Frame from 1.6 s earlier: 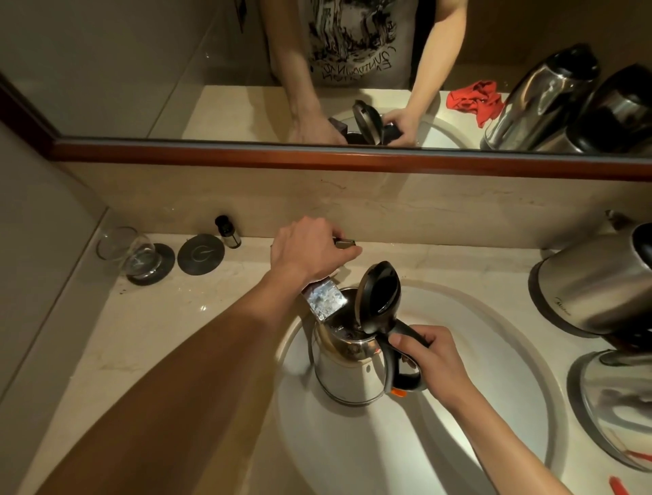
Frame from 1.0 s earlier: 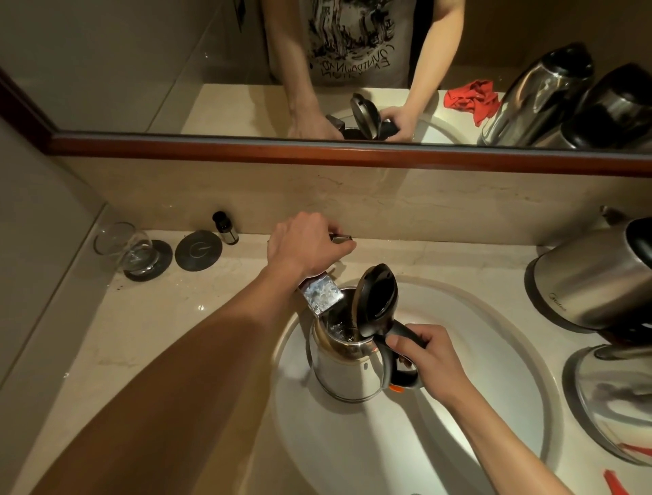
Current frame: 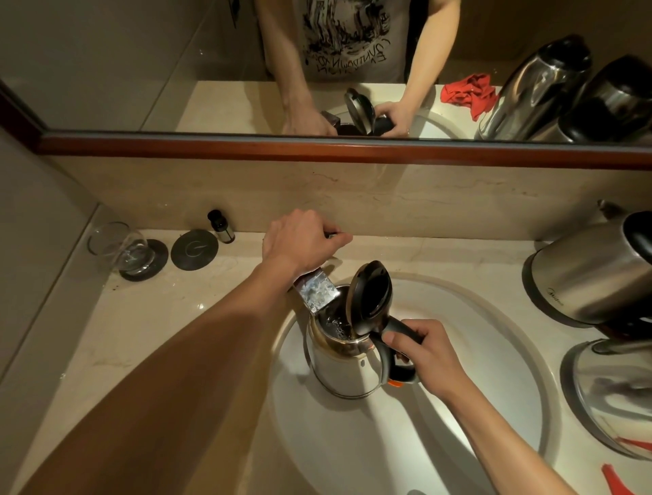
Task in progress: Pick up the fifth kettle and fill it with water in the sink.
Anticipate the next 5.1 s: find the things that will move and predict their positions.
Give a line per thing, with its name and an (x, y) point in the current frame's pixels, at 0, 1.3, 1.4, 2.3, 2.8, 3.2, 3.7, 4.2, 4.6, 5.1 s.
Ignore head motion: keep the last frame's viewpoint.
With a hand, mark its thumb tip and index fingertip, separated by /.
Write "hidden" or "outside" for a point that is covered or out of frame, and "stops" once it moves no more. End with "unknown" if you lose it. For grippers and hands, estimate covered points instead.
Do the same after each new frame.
left hand: (352, 227)/(341, 230) (354, 236)/(338, 237) (353, 235)/(338, 237) (347, 226)/(335, 235) (347, 223)/(334, 236) (345, 218)/(332, 236) stops
right hand: (384, 337)/(402, 357) (386, 337)/(406, 357) (387, 336)/(407, 357) (385, 337)/(407, 355) (385, 334)/(401, 354) (384, 330)/(392, 346) (385, 325)/(384, 341) (384, 324)/(384, 339) (382, 323)/(397, 333) (381, 322)/(396, 336)

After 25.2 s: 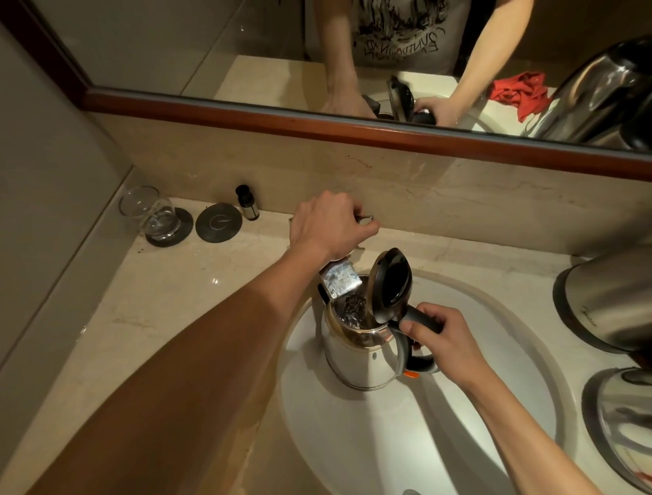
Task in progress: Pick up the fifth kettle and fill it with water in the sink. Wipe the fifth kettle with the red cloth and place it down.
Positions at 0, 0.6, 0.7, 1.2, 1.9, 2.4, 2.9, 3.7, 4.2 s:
steel electric kettle with black lid and handle: (369, 332) (368, 331) (368, 332) (368, 332) (369, 332) (368, 330) (372, 331) (452, 372) outside
chrome faucet lever: (364, 219) (363, 219) (363, 219) (363, 219) (364, 221) (363, 222) (355, 224) (342, 230) (342, 230)
left hand: (377, 215)/(351, 228) (376, 215)/(349, 229) (375, 215)/(349, 228) (375, 215)/(350, 229) (374, 217)/(350, 229) (373, 223)/(353, 228) (370, 229)/(363, 226) (473, 357)/(472, 279) outside/(615, 312)
right hand: (402, 325)/(413, 335) (403, 325)/(413, 335) (403, 325)/(413, 335) (402, 325)/(413, 335) (403, 323)/(413, 335) (402, 322)/(413, 334) (405, 322)/(416, 336) (464, 391)/(493, 402) outside

